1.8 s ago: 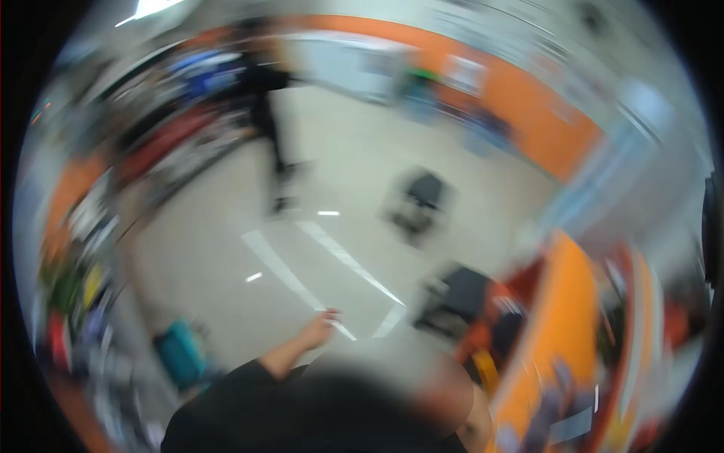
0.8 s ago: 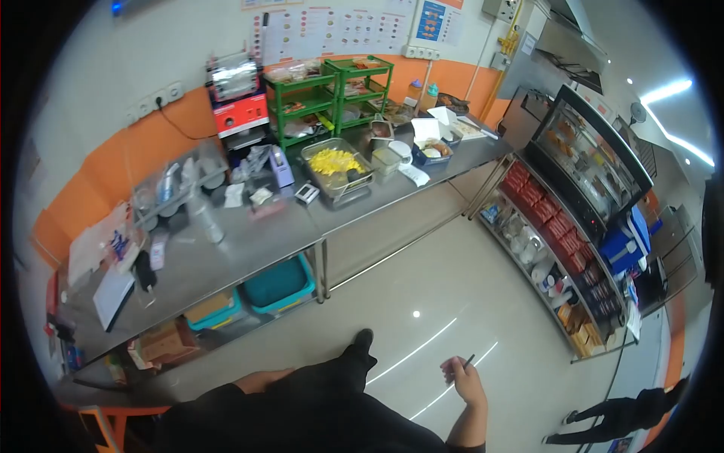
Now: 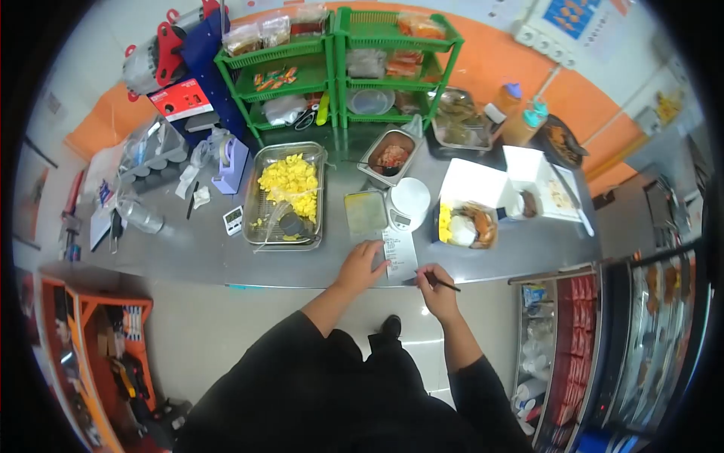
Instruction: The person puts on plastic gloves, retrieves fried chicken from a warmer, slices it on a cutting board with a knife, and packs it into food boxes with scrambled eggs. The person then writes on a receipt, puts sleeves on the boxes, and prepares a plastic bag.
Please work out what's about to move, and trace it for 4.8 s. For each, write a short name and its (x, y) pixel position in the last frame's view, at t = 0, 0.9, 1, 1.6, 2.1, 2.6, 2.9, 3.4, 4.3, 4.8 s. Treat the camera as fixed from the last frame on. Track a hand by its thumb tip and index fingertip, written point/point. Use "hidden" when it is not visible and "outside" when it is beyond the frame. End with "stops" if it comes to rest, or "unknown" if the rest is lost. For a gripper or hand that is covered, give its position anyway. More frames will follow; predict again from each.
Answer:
black pen: (440, 281) (418, 244) (417, 244) (416, 246) (418, 248) (422, 255) (415, 262) (426, 257) (424, 263) (424, 265)
left hand: (387, 260)/(382, 242) (390, 259)/(379, 235) (390, 260)/(379, 236) (390, 258)/(380, 234) (392, 262)/(383, 233) (393, 271)/(385, 235) stops
right hand: (419, 273)/(420, 272) (399, 243)/(402, 241) (398, 244)/(401, 242) (397, 246)/(400, 244) (398, 247)/(400, 246) (401, 257)/(404, 256) (394, 261)/(397, 260) (405, 262)/(407, 261) stops

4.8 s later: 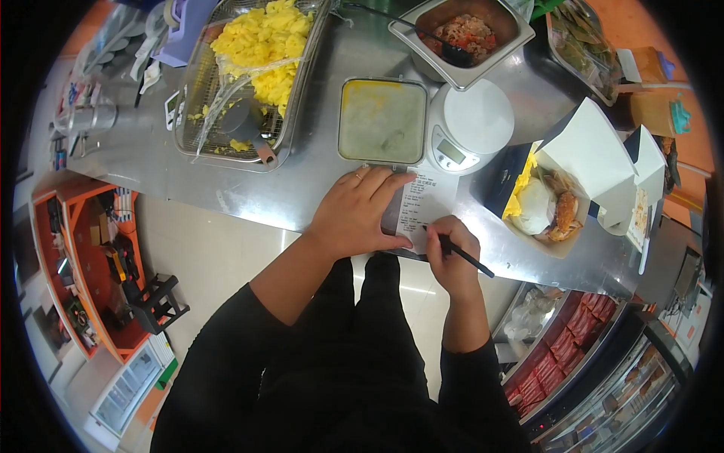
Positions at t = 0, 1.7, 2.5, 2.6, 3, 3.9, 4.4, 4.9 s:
black pen: (459, 251) hidden (601, 219) stops
orange Mang Katsu food box: (549, 194) (539, 194) (539, 226) (541, 229) (547, 242) (544, 215) (552, 226) (551, 217)
left hand: (404, 238)/(410, 174) (520, 170)/(511, 151) (516, 228)/(506, 185) (530, 229)/(507, 196) (531, 222)/(508, 214) (531, 208)/(505, 211) (531, 263)/(561, 230) (524, 249)/(547, 204)
right hand: (423, 230)/(431, 229) (615, 213)/(599, 187) (583, 226)/(584, 210) (589, 223)/(575, 209) (601, 241)/(576, 232) (589, 210)/(569, 202) (573, 256)/(580, 227) (554, 249)/(580, 219)

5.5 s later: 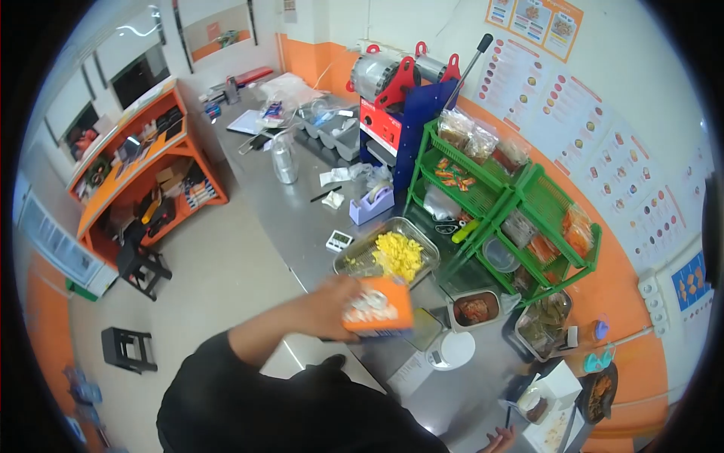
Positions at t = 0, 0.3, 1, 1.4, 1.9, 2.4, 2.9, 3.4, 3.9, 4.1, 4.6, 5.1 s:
orange Mang Katsu food box: (377, 308) (298, 233) (296, 220) stops
orange Mang Katsu food box: (543, 398) (543, 398) (543, 398) (534, 391) (512, 395) (509, 393) (515, 397) (516, 396) (516, 393) (529, 392) (420, 402) (238, 291)
left hand: (353, 336)/(360, 291) (293, 243)/(286, 214) (501, 370)/(520, 351) (549, 359)/(544, 351) (519, 377)/(515, 371) (516, 377)/(506, 376) (505, 402)/(527, 390) (498, 402)/(518, 397) (501, 403)/(530, 389) (512, 403)/(541, 390) (392, 418)/(439, 402) (215, 307)/(232, 275)
right hand: (499, 435)/(503, 427) (464, 438)/(480, 432) (567, 421)/(567, 415) (575, 398)/(563, 385) (538, 403)/(538, 398) (533, 407)/(534, 400) (525, 418)/(539, 403) (526, 422)/(536, 409) (520, 413)/(538, 399) (525, 420)/(541, 403) (423, 435)/(445, 412) (255, 315)/(270, 271)

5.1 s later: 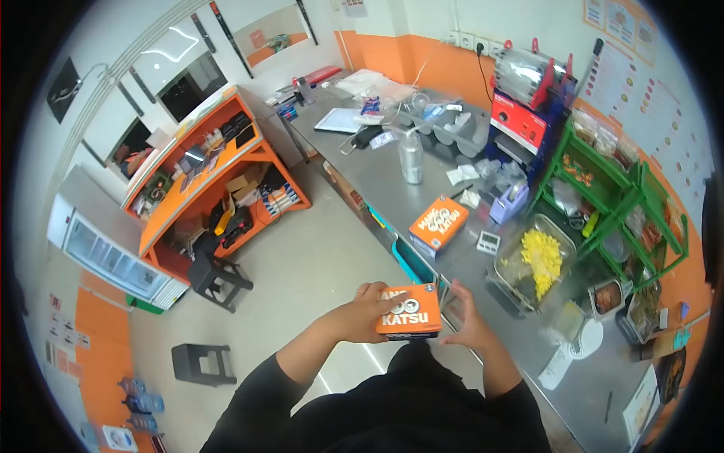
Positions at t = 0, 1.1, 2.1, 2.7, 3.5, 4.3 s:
orange Mang Katsu food box: (407, 311) (375, 169) stops
left hand: (386, 336)/(411, 295) (363, 186)/(364, 172) (365, 184)/(364, 174) (365, 186)/(367, 174) (365, 181)/(364, 168) (429, 225)/(437, 210)
right hand: (439, 336)/(453, 285) (511, 203)/(510, 208) (374, 179)/(379, 178) (374, 182)/(381, 186) (403, 187)/(408, 191) (502, 201)/(503, 203)

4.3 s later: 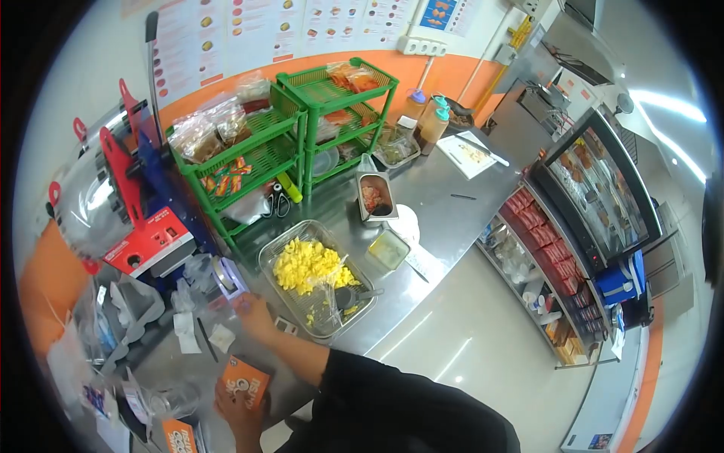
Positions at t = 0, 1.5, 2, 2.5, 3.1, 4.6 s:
black pen: (463, 197) (463, 197) (463, 197) (463, 197) (460, 196) (437, 255)
left hand: (262, 402)/(244, 392) (256, 405)/(245, 401) (255, 404)/(244, 403) (373, 359)/(377, 348) (425, 274)/(411, 257) (427, 279)/(409, 258)
right hand: (234, 303)/(236, 301) (259, 392)/(267, 381) (277, 383)/(283, 374) (475, 223)/(481, 206) (473, 199)/(472, 196) (422, 265)/(420, 263)

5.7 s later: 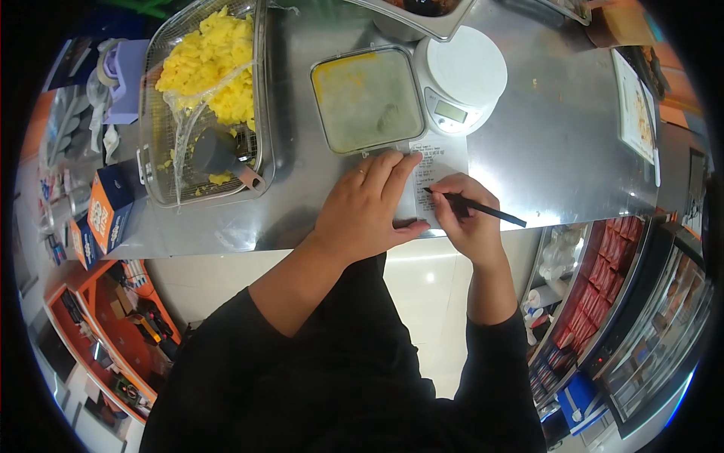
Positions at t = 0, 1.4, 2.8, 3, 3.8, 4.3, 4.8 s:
black pen: (476, 207) (530, 134) hidden hidden hidden hidden hidden
orange Mang Katsu food box: (83, 242) (83, 242) (83, 242) (81, 247) (77, 221) stops
left hand: (418, 218)/(417, 155) (380, 259)/(395, 246) (152, 341)/(146, 337) (104, 302)/(97, 296) (51, 190)/(50, 185) stops
right hand: (437, 194)/(438, 186) (514, 150)/(522, 173) (78, 295)/(63, 278) (76, 270)/(61, 250) (71, 258)/(65, 247) (85, 244)/(93, 239) (100, 222)/(112, 213)

